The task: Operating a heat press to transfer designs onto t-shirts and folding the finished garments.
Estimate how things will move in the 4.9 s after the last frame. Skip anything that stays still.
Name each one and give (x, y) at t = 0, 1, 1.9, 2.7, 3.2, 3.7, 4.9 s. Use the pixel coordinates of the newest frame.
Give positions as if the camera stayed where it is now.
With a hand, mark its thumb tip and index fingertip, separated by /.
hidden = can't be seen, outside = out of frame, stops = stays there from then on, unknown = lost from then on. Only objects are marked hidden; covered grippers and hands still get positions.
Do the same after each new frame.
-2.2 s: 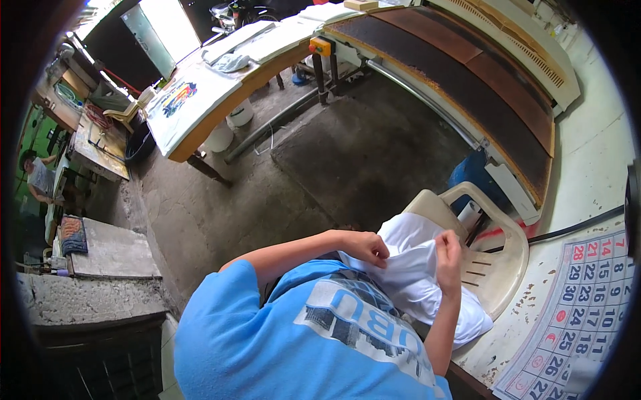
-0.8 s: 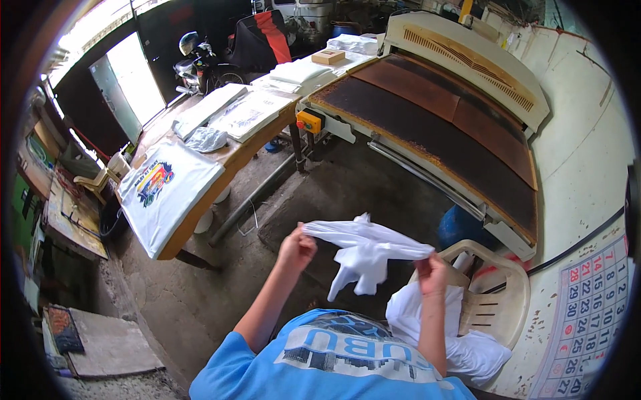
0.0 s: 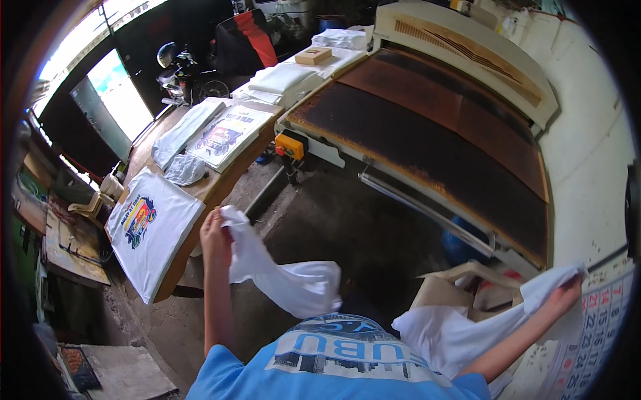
white t-shirt panel: (275, 277) (344, 119) (373, 139) (360, 56) (402, 49) (409, 72) (390, 92)
white t-shirt panel: (511, 315) (505, 201) stops
left hand: (217, 210)/(226, 208) (294, 44)/(299, 44) (329, 161)/(327, 166) (278, 12)/(283, 6) (344, 9)/(346, 2) (357, 56)/(357, 52) (325, 97)/(326, 95)
right hand: (579, 275)/(579, 266) (406, 103)/(405, 106) (399, 184)/(398, 188) (520, 83)/(521, 86) (484, 45)/(484, 46) (468, 94)/(468, 98) (450, 150)/(455, 155)

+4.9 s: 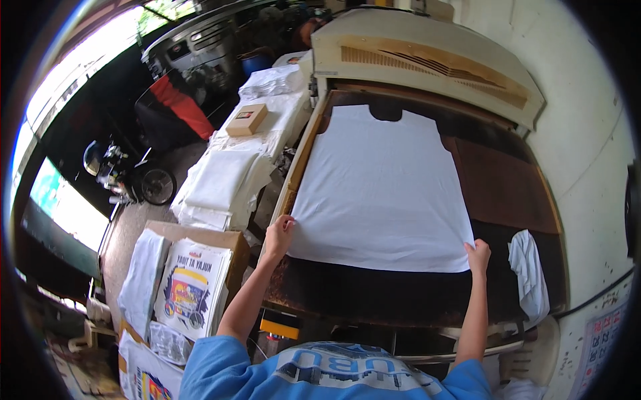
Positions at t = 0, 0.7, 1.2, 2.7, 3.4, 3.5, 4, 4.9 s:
white t-shirt panel: (529, 275) (529, 275) (529, 275) (528, 287) (566, 264) (560, 265) (559, 236) (523, 139)
left hand: (291, 223)/(291, 218) (278, 295)/(277, 287) (341, 327)/(345, 320) (524, 308)/(522, 310) (580, 229)/(572, 211) (573, 231)/(561, 213) (595, 163)/(578, 127) (507, 121)/(501, 98)
right hand: (468, 244)/(474, 250) (495, 310)/(497, 311) (467, 337)/(470, 337) (544, 319)/(545, 318) unknown

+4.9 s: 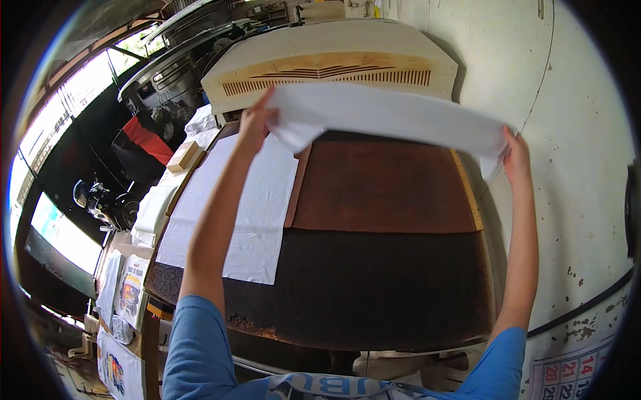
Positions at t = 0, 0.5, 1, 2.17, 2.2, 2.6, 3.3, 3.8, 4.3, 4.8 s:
white t-shirt panel: (389, 115) (383, 193) (382, 209) (326, 205) stops
printed transfer sheet: (131, 290) (131, 290) (131, 290) (131, 290) (131, 290) (131, 290) (131, 290) (129, 291) (116, 259) (132, 191)
left hand: (274, 111)/(271, 89) (310, 210)/(308, 197) (295, 250)/(300, 247) (208, 374)/(207, 368) (207, 379)/(207, 374) (182, 370)/(182, 365) (147, 320)/(139, 316) (133, 308)/(134, 309) (91, 278)/(93, 275) (101, 226)/(105, 224)
right hand: (506, 126)/(500, 123) (465, 215)/(466, 218) (483, 249)/(486, 255) (278, 292)/(275, 288) (260, 295)/(257, 291) (187, 285)/(185, 284) (151, 266)/(150, 265) (135, 279)/(134, 278) (130, 264)/(130, 267) (132, 202)/(139, 190)

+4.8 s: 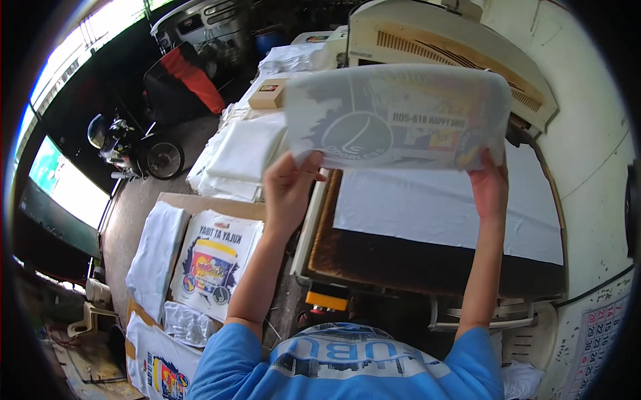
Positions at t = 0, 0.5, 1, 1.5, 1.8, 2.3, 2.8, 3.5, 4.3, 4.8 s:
printed transfer sheet: (396, 118) (424, 144) (423, 149) (425, 149) (424, 148) (421, 147) stops
printed transfer sheet: (213, 262) (213, 262) (213, 262) (213, 262) (213, 262) (213, 262) (213, 262) (219, 261) (278, 318) (523, 311)
left hand: (322, 158)/(327, 157) (386, 170)/(384, 173) (384, 166)/(380, 159) (383, 166)/(382, 159) (382, 164)/(381, 158) (376, 165)/(377, 160) (273, 228)/(271, 225) (238, 296)/(239, 296) (341, 340)/(340, 330) (471, 293)/(475, 279)
right hand: (488, 153)/(482, 139) (458, 177)/(459, 181) (461, 181)/(463, 180) (463, 180)/(466, 178) (462, 181)/(464, 179) (459, 180)/(463, 180) (484, 204)/(485, 203) (384, 259)/(384, 257) (386, 320)/(355, 316) (565, 322)/(563, 294)

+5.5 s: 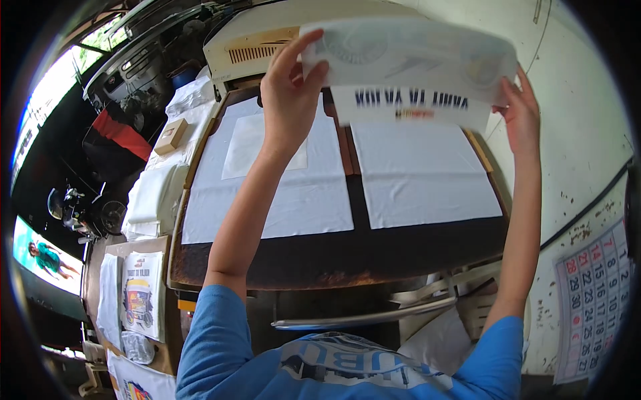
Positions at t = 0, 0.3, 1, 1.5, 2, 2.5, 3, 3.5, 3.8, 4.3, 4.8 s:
printed transfer sheet: (413, 68) (416, 85) (418, 137) (416, 136) (420, 136) (407, 130) stops
dark sliding heat press tray: (340, 185) (340, 185) (340, 185) (340, 185) (340, 185) (340, 185) (340, 185) (330, 192) (329, 183) (321, 176) (336, 168)
left hand: (328, 74)/(326, 47) (383, 129)/(379, 114) (383, 167)/(379, 157) (383, 163)/(379, 156) (394, 170)/(385, 160) (395, 169)/(386, 159) (331, 246)/(332, 234) (313, 329)/(303, 314) (320, 323)/(305, 300) (322, 322)/(308, 295) (313, 290)/(301, 264)
right hand: (504, 85)/(504, 69) (466, 128)/(466, 127) (456, 160)/(455, 157) (454, 159)/(453, 154) (459, 167)/(455, 161) (462, 165)/(457, 157) (451, 219)/(447, 214) (353, 301)/(355, 297) (359, 290)/(364, 292) (355, 285)/(358, 288) (354, 255)/(360, 259)

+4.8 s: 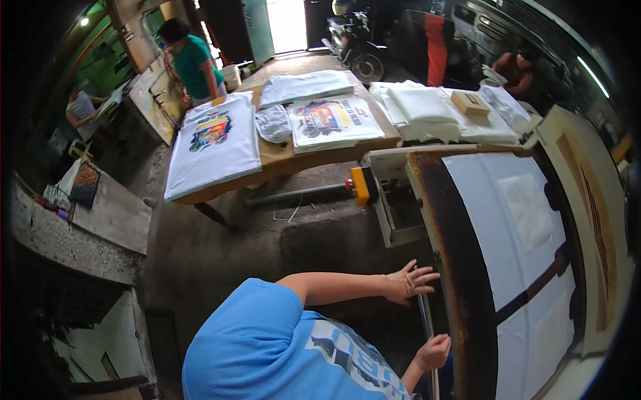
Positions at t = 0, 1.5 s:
dark sliding heat press tray: (506, 290) (549, 265)
left hand: (407, 305)/(433, 290) (345, 195)/(331, 195)
right hand: (446, 335)/(441, 340) (518, 260)/(513, 266)

